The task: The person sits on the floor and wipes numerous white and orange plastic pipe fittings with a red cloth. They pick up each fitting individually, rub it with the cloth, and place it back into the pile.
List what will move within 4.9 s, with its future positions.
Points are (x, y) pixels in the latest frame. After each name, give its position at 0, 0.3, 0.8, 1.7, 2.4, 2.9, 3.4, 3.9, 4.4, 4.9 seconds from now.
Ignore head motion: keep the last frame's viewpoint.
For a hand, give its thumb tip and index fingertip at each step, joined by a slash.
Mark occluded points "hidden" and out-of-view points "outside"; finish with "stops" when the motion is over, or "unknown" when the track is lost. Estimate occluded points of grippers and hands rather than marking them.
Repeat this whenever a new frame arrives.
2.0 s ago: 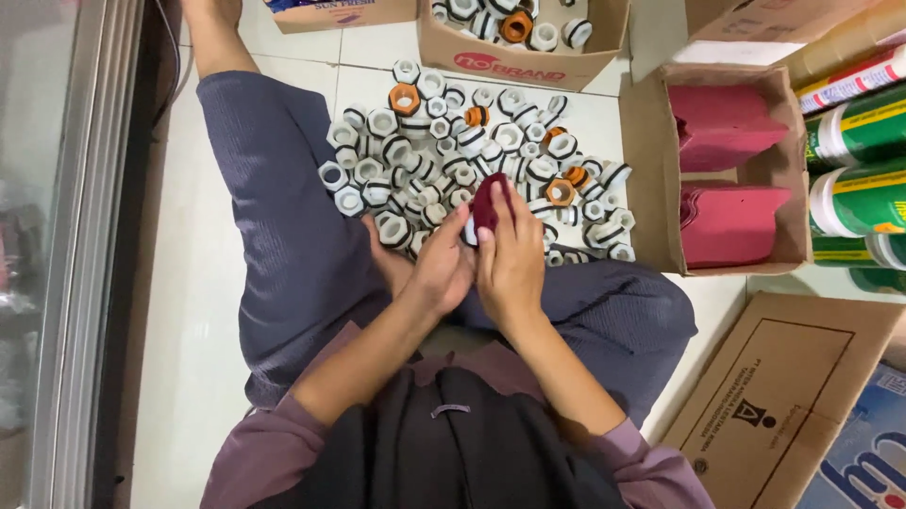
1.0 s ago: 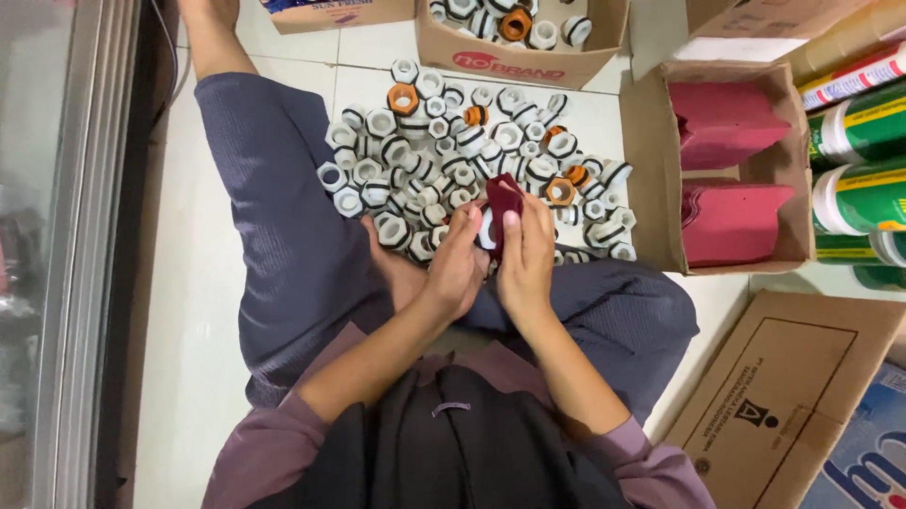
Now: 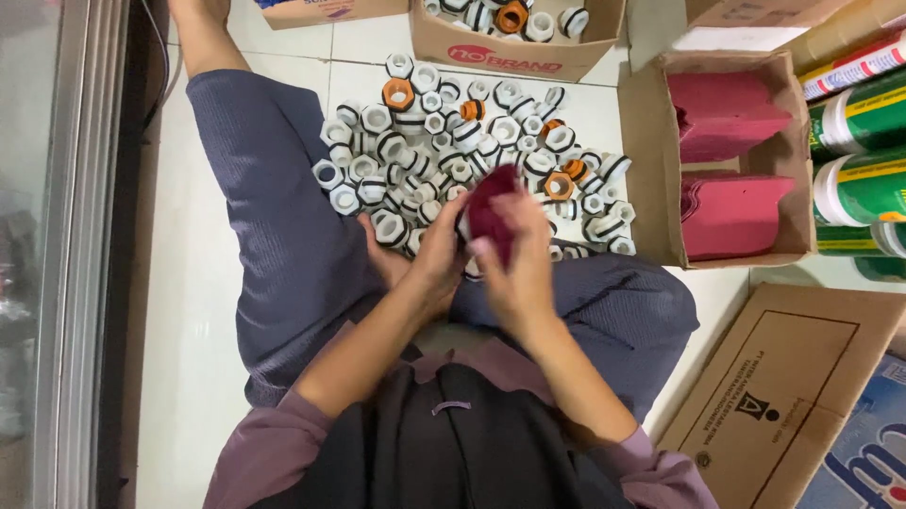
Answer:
dark red cloth: (491, 206) (473, 213) (481, 241) (508, 257) (548, 227) (544, 235) (536, 238) (484, 209) (518, 218) (497, 236)
white pipe fitting with black ring: hidden hidden hidden hidden hidden hidden (486, 228) (465, 235) (463, 221) (483, 229)
left hand: (469, 191)/(489, 197) (456, 210)/(465, 216) (452, 190)/(476, 196) (489, 224)/(476, 200) (515, 83)/(508, 99) (464, 227)/(456, 213) (489, 230)/(465, 213) (466, 199)/(487, 208) (459, 184)/(468, 202) (476, 195)/(477, 203)
right hand: (468, 233)/(491, 197) (462, 240)/(469, 199) (459, 256)/(474, 229) (522, 252)/(518, 218) (551, 228)/(539, 213) (553, 221)/(545, 212) (547, 228)/(541, 215) (467, 236)/(477, 207) (511, 239)/(509, 213) (508, 232)/(492, 211)

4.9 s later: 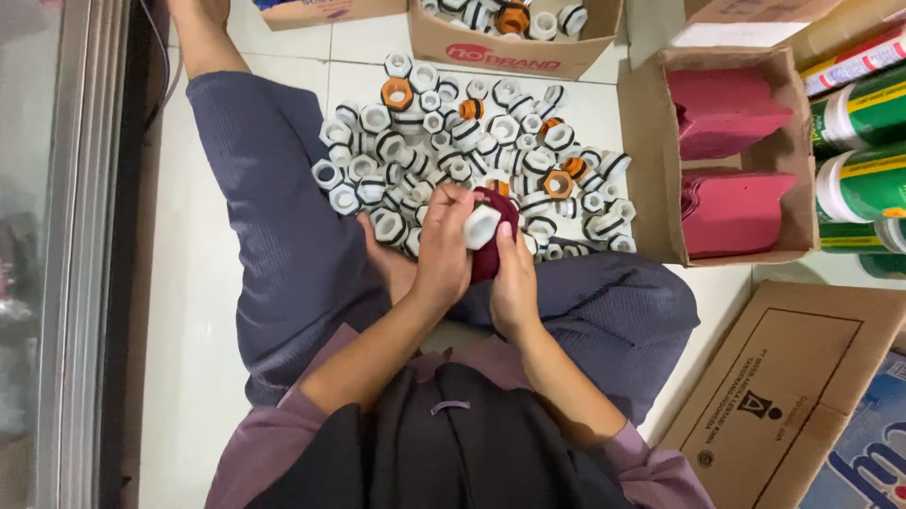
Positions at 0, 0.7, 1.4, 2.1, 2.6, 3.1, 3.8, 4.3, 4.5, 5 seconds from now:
dark red cloth: (494, 233) (516, 223) (486, 245) (473, 236) (536, 238) (537, 231) (474, 230) (480, 212) (495, 233) (487, 236)
white pipe fitting with black ring: (480, 226) (466, 212) (463, 225) (450, 207) hidden hidden hidden hidden hidden hidden
white pipe fitting with black ring: (388, 228) (388, 228) (388, 228) (388, 228) (388, 228) (385, 218) (467, 202) (479, 220) (484, 226) (466, 216)
left hand: (473, 192)/(473, 200) (446, 181)/(482, 190) (440, 203)/(471, 202) (445, 169)/(486, 189) outside (404, 240)/(380, 223) (457, 177)/(494, 193) (470, 208)/(492, 203) (476, 217)/(481, 236) (449, 196)/(481, 206)
right hand: (505, 229)/(489, 208) (496, 242)/(508, 212) (496, 226)/(478, 215) (462, 259)/(451, 252) (544, 234)/(524, 210) (546, 220)/(534, 211) (459, 254)/(444, 230) (477, 245)/(469, 205) (515, 212)/(494, 192) (469, 249)/(483, 221)

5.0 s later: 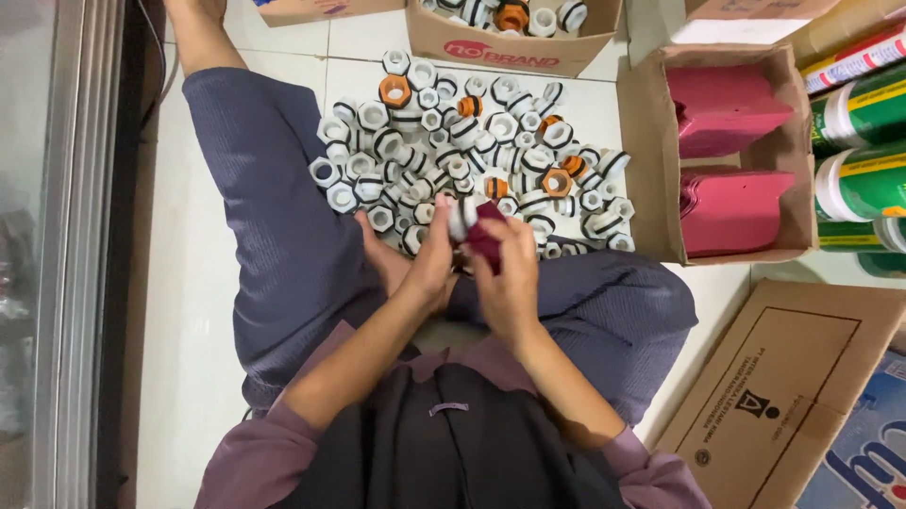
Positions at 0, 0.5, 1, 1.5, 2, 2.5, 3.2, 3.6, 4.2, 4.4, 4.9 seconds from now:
dark red cloth: (486, 236) (484, 227) (484, 241) (463, 230) (555, 238) (560, 218) (585, 216) (539, 214) (472, 244) (477, 233) (460, 238)
white pipe fitting with black ring: (464, 216) (466, 220) (468, 224) (480, 166) (493, 102) hidden hidden hidden hidden hidden hidden
white pipe fitting with black ring: hidden hidden hidden hidden hidden hidden hidden (508, 234) (459, 224) (439, 220) hidden
left hand: (447, 196)/(479, 206) (468, 205)/(492, 218) (448, 202)/(474, 210) (441, 195)/(464, 216) (459, 68)/(496, 116) (562, 240)/(532, 228) (531, 256)/(527, 228) (503, 213)/(512, 224) (464, 194)/(474, 234) (430, 188)/(441, 233) (456, 216)/(475, 235)
right hand: (467, 249)/(481, 221) (465, 256)/(489, 215) (465, 255)/(485, 222) (462, 261)/(444, 226) (580, 217)/(541, 199) (560, 222)/(567, 200) (568, 220)/(578, 214) (523, 223)/(549, 189) (469, 272)/(450, 241) (487, 263)/(479, 234) (467, 271)/(456, 237)

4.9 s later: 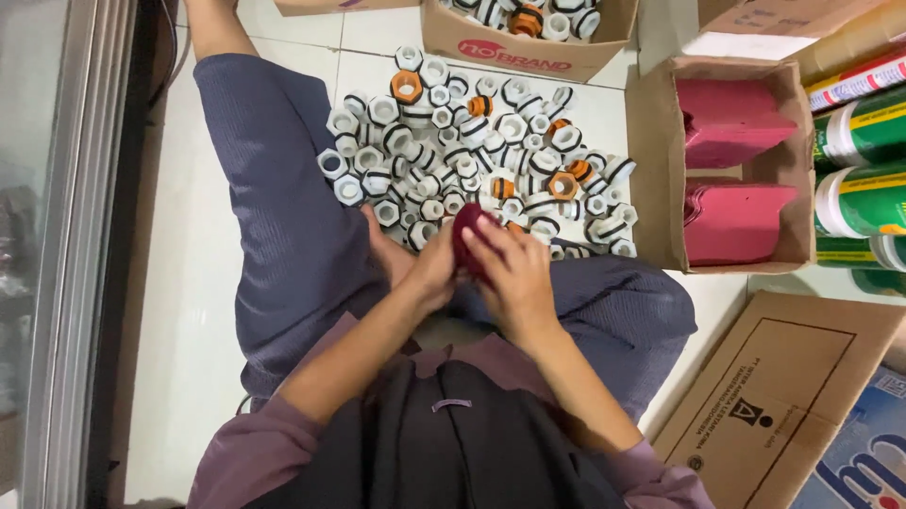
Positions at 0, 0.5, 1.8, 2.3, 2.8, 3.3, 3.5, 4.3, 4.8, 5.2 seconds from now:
dark red cloth: (470, 235) (484, 231) (508, 276) (493, 234) (540, 251) (571, 222) (548, 230) (536, 244) (533, 222) (480, 247)
white pipe fitting with black ring: hidden hidden (493, 246) (479, 195) (470, 161) hidden hidden hidden hidden hidden
white pipe fitting with black ring: hidden hidden hidden hidden hidden hidden hidden hidden (491, 236) (464, 215)
left hand: (466, 213)/(484, 233) (494, 253)/(489, 224) (477, 238)/(500, 225) (467, 191)/(499, 208) (457, 130)/(469, 149) (539, 238)/(522, 238) (512, 250)/(510, 240) (444, 209)/(438, 194) (489, 214)/(490, 242) (456, 183)/(506, 208)
right hand: (475, 268)/(466, 234) (480, 266)/(477, 221) (507, 251)/(494, 236) (476, 257)/(459, 227) (552, 234)/(551, 215) (575, 213)/(576, 198) (564, 218)/(552, 204) (530, 236)/(532, 229) (521, 231)/(533, 193) (481, 264)/(455, 245)

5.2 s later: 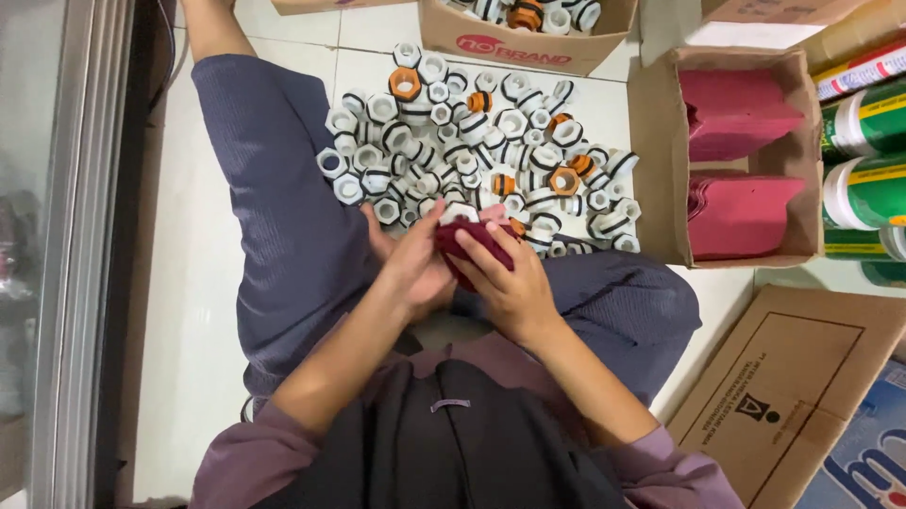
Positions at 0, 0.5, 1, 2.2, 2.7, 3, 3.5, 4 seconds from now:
dark red cloth: (476, 249) (488, 217) (509, 246) (492, 247) (476, 206) (493, 226) (538, 201) (522, 205)
white pipe fitting with black ring: (459, 216) (469, 222) (480, 227) (467, 211) (472, 203) (475, 198) hidden hidden
left hand: (450, 184)/(501, 209) (488, 221)/(511, 214) (466, 193)/(477, 201) (439, 189)/(466, 199) (466, 184)/(482, 209) (462, 182)/(471, 181) outside (386, 184)/(375, 167)
right hand: (477, 266)/(450, 247) (497, 243)/(489, 206) (502, 234)/(502, 219) (483, 247)/(496, 223) (477, 225)/(475, 193) (494, 212)/(487, 204) (561, 188)/(539, 176) (528, 197)/(526, 184)

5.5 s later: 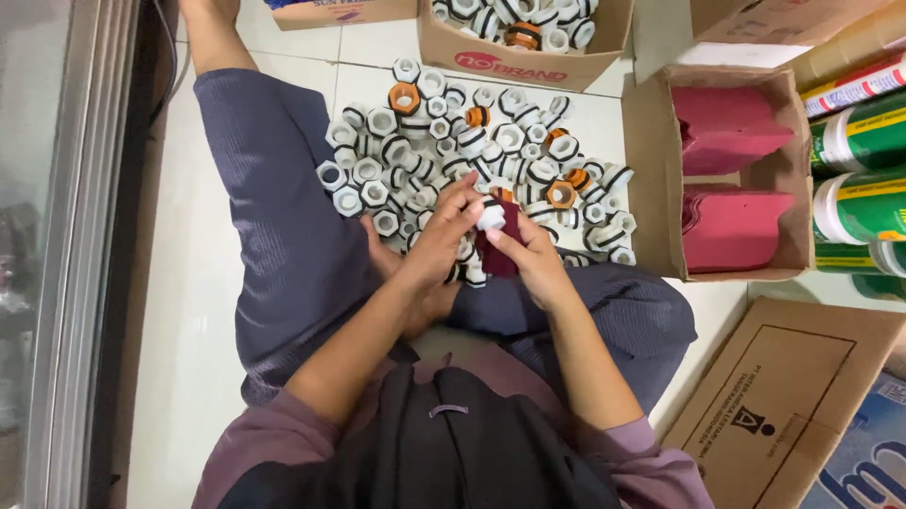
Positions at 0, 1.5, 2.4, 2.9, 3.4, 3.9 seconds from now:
dark red cloth: (500, 238) (511, 260) (543, 242) (493, 210) (479, 195) (505, 218)
white pipe fitting with black ring: (488, 213) (489, 151) hidden hidden hidden hidden
white pipe fitting with black ring: hidden hidden (519, 174) (496, 194) (468, 220) (477, 202)
left hand: (479, 204)/(487, 207) (502, 163)/(491, 135) (518, 156)/(517, 162) (473, 181)/(479, 195) (457, 203)/(474, 185) (459, 181)/(474, 183)
right hand: (489, 233)/(486, 208) (507, 235)/(497, 243) (546, 228)/(546, 213) (487, 252)/(467, 223) (478, 223)/(471, 183) (478, 227)/(499, 203)

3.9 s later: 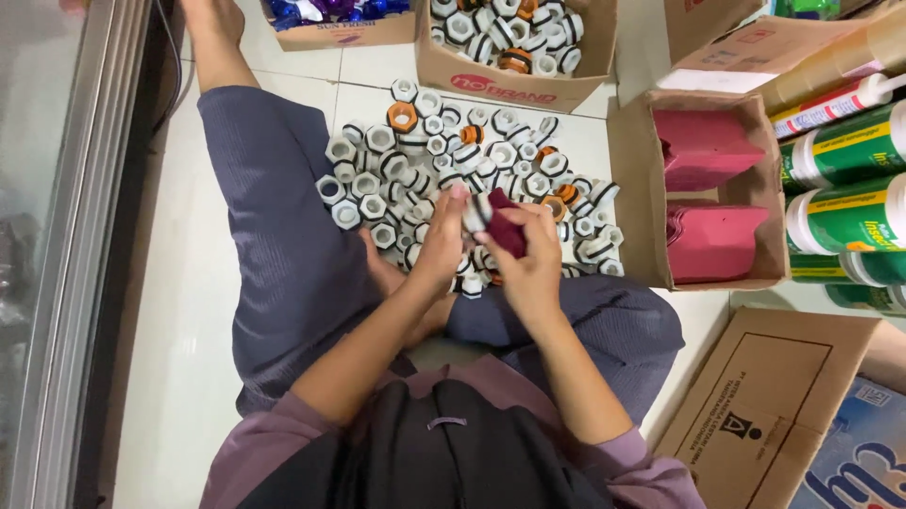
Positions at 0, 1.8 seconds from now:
dark red cloth: (505, 226) (517, 270)
left hand: (461, 191)/(473, 194) outside
right hand: (479, 235)/(499, 213) (524, 256)/(514, 247)

